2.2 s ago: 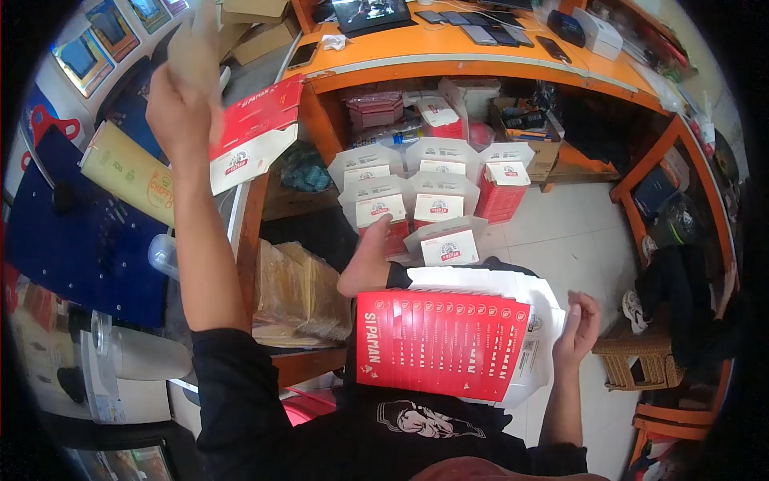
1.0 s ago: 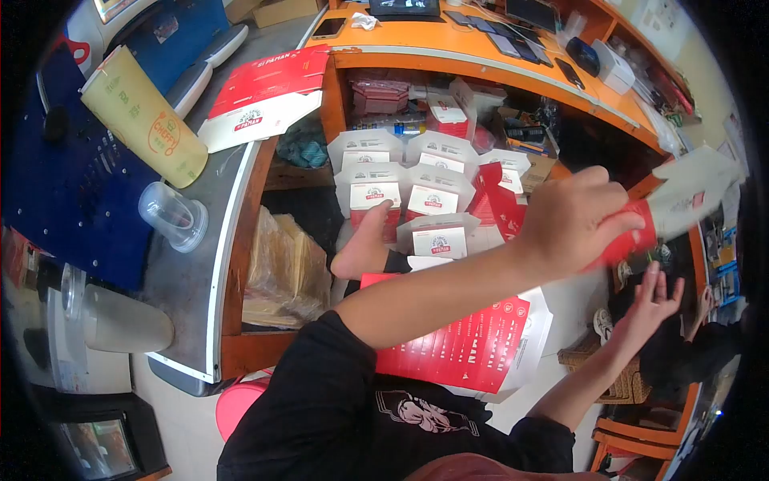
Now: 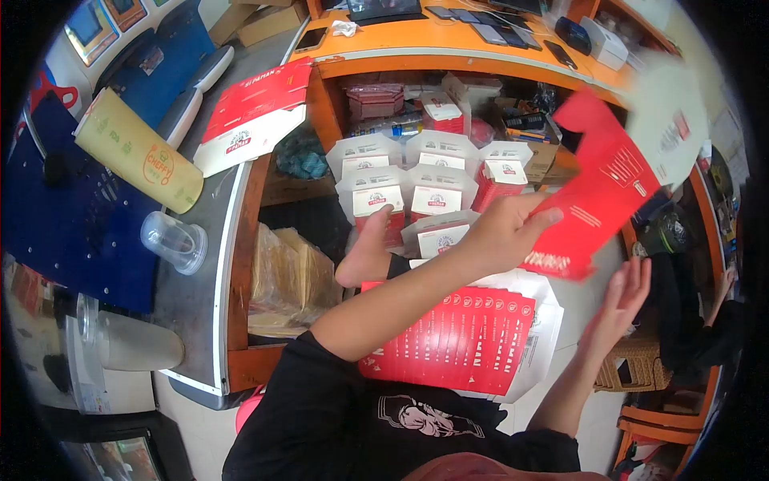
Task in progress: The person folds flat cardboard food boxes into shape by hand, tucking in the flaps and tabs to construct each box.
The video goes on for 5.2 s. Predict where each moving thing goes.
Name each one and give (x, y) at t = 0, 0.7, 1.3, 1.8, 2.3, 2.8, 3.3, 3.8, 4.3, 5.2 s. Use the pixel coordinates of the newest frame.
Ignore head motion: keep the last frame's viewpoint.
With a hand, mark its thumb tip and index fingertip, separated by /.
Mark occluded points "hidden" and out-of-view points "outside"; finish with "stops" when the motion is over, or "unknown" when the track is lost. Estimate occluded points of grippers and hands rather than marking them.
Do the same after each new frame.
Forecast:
red and white cardboard food box: (613, 174) (612, 199) (571, 223) (524, 221) (519, 241) (511, 340) (469, 331) (513, 299) (492, 186) (512, 251)
left hand: (561, 220)/(566, 207) (544, 267)/(564, 213) (518, 306)/(532, 289) (509, 307)/(517, 299) (498, 331)/(507, 332) (500, 410)/(513, 399) (492, 390)/(507, 351) (522, 278)/(537, 250) (499, 173)/(510, 162) (525, 267)/(532, 234)
right hand: (619, 274)/(642, 259) (600, 278)/(622, 253) (564, 306)/(591, 290) (551, 312)/(563, 308) (542, 330)/(556, 318) (558, 378)/(563, 359) (525, 420)/(529, 375) (522, 311)/(540, 264) (508, 294)/(521, 265) (504, 316)/(554, 201)

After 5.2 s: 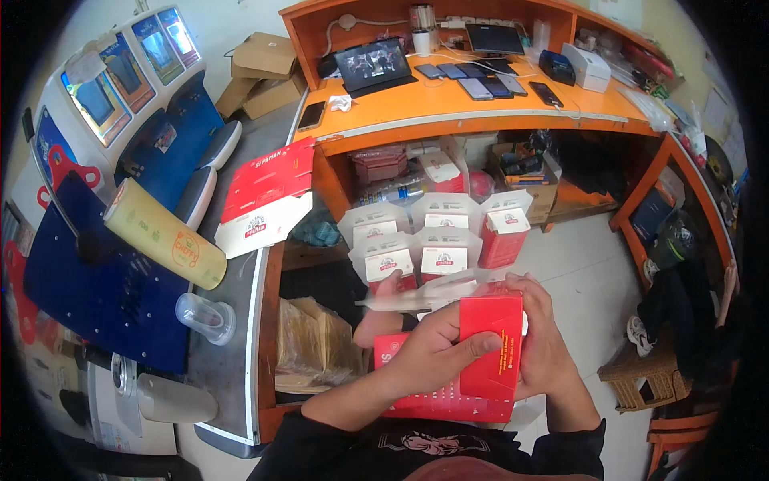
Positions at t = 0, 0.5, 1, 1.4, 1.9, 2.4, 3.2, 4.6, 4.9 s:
red and white cardboard food box: (483, 331) (504, 289) (490, 290) (478, 318) (480, 326) (430, 313) (430, 328) (456, 327) (435, 314)
left hand: (492, 344)/(502, 313) (502, 405)/(513, 340) (497, 367)/(500, 347) (470, 359)/(478, 346) (463, 340)/(467, 335) (468, 359)/(471, 356) (459, 367)/(451, 359) (446, 258)/(461, 244) (475, 331)/(483, 292)
right hand: (484, 379)/(515, 289) (575, 276)/(549, 267) (556, 271)/(532, 266) (534, 342)/(527, 309) (529, 346)/(539, 328) (494, 356)/(497, 338) (496, 350)/(486, 340) (479, 376)/(482, 381) (487, 373)/(488, 370)

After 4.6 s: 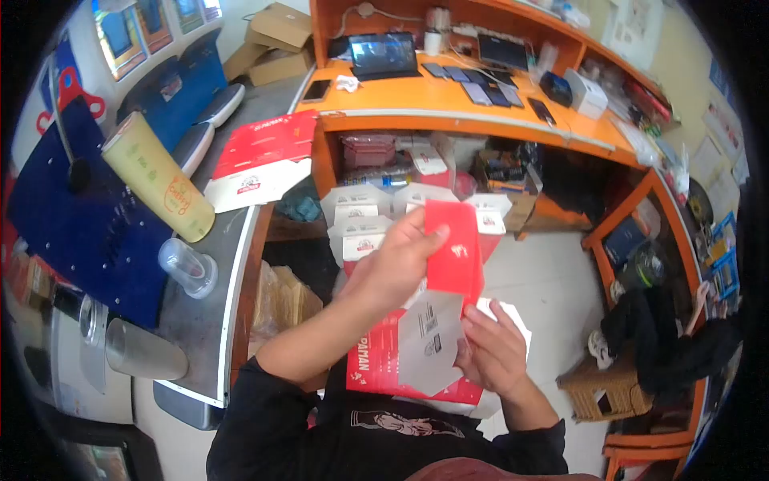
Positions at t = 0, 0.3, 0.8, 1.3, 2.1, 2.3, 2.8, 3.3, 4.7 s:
red and white cardboard food box: (447, 289) (429, 273) (436, 289) (456, 339) (467, 311) (443, 327) (471, 333) (467, 274) (479, 260)
left hand: (445, 223)/(458, 215) (467, 290)/(476, 257) (460, 299)/(469, 281) (453, 352)/(472, 338) (437, 300)/(453, 270) (432, 267)/(436, 250) (444, 279)/(453, 272) (423, 232)/(437, 233) (424, 264)/(439, 228)
right hand: (463, 340)/(467, 343) (471, 337)/(473, 332) (467, 330)/(476, 335) (455, 360)/(482, 299) (479, 365)/(478, 294) (491, 343)/(462, 316) (503, 361)/(467, 338) (504, 353)/(528, 285) (505, 348)/(517, 322)

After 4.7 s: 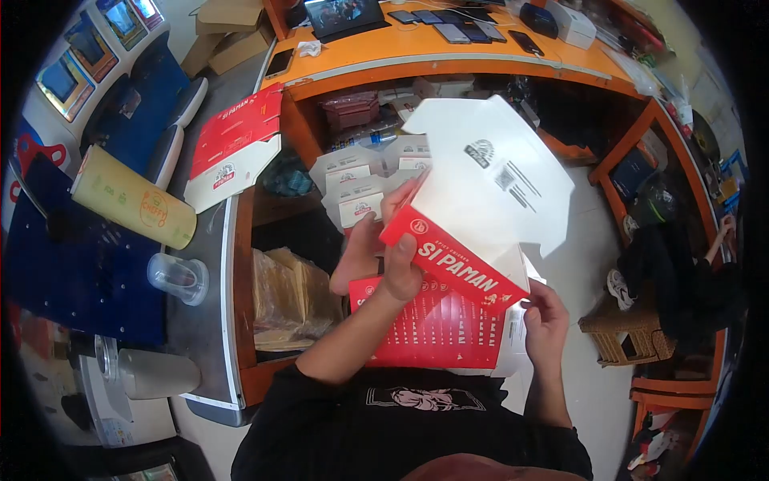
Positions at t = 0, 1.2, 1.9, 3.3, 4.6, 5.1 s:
red and white cardboard food box: (475, 216) (522, 313) (514, 300) (503, 319) (495, 311) (491, 311)
left hand: (405, 234)/(423, 185) (514, 282)/(510, 276) (500, 270)/(492, 270) (505, 273)/(485, 273) (476, 282)/(477, 268) (480, 277)/(481, 269)
right hand: (517, 312)/(528, 278) (506, 360)/(502, 357) (501, 347)/(494, 341) (493, 288)/(492, 280) (493, 281)/(491, 279) (485, 268)/(480, 266)

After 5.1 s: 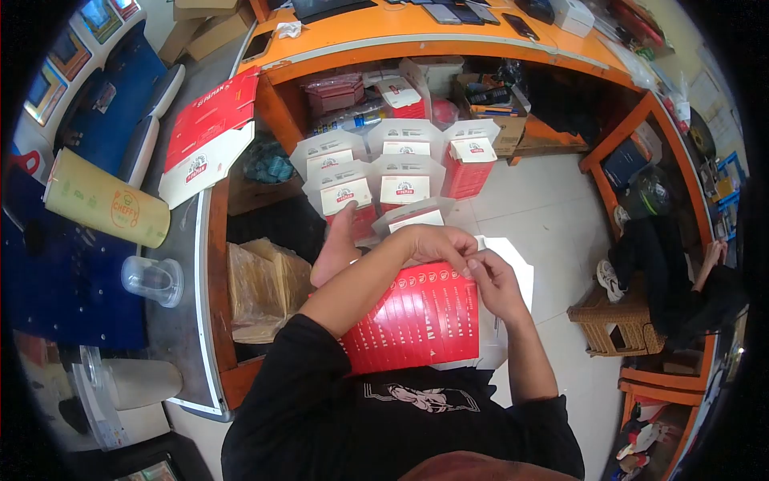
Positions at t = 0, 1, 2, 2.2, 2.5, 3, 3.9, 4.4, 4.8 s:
red and white cardboard food box: (478, 310) (477, 325) (484, 330) (490, 339) (492, 339) (494, 341) (486, 324) stops
red and white cardboard food box: (210, 136) (210, 136) (210, 136) (210, 136) (210, 136) (210, 136) (210, 136) (217, 129) (157, 64)
stack of nested red food boxes: (411, 319) (409, 325) (414, 328) (420, 332) (421, 331) (419, 335) (408, 326) (412, 319) (403, 326)
left hand: (467, 274)/(468, 265) (465, 302)/(452, 286) (466, 318)/(445, 288) (476, 335)/(456, 298) (477, 335)/(453, 300) (468, 303)/(443, 257) (399, 237)/(382, 196) (227, 165)/(221, 153) (133, 94)/(131, 85)
right hand: (472, 264)/(467, 262) (484, 284)/(479, 275) (462, 378)/(458, 365) (466, 384)/(463, 372) (477, 391)/(474, 384) (545, 307)/(524, 286) (533, 268)/(497, 258) (528, 263)/(493, 269) (555, 261)/(539, 255)

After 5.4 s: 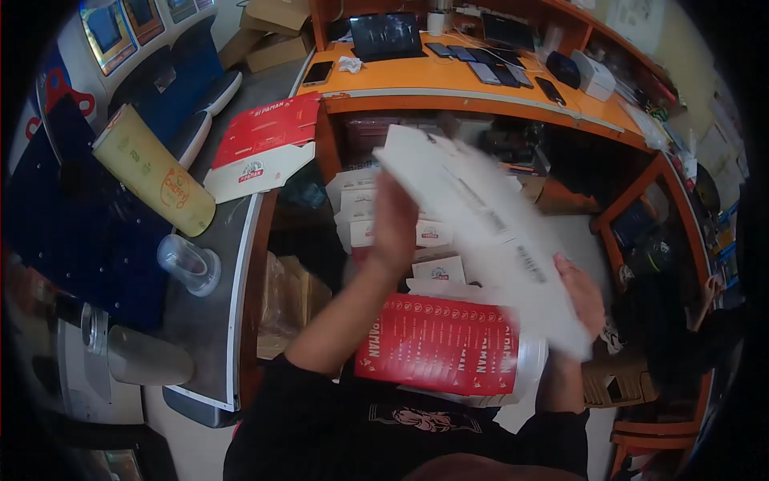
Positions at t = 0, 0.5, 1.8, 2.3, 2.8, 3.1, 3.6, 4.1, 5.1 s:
red and white cardboard food box: (487, 228) (589, 187) (587, 203) (511, 250) (501, 278) (453, 317) (401, 307) (417, 309) (452, 227)
left hand: (372, 172)/(419, 144) (542, 244)/(547, 233) (507, 225)/(512, 222) (486, 304)/(488, 299) (457, 349)/(476, 341) (458, 393)/(481, 376) (445, 393)/(461, 359) (442, 324)/(446, 296) (458, 246)/(463, 225)
right hand: (554, 284)/(561, 272) (610, 244)/(637, 236) (555, 286)/(549, 255) (547, 286)/(559, 266) (496, 340)/(507, 316) (496, 375)/(488, 370) (478, 382)/(458, 354) (460, 335)/(459, 302) (461, 297)/(471, 296)

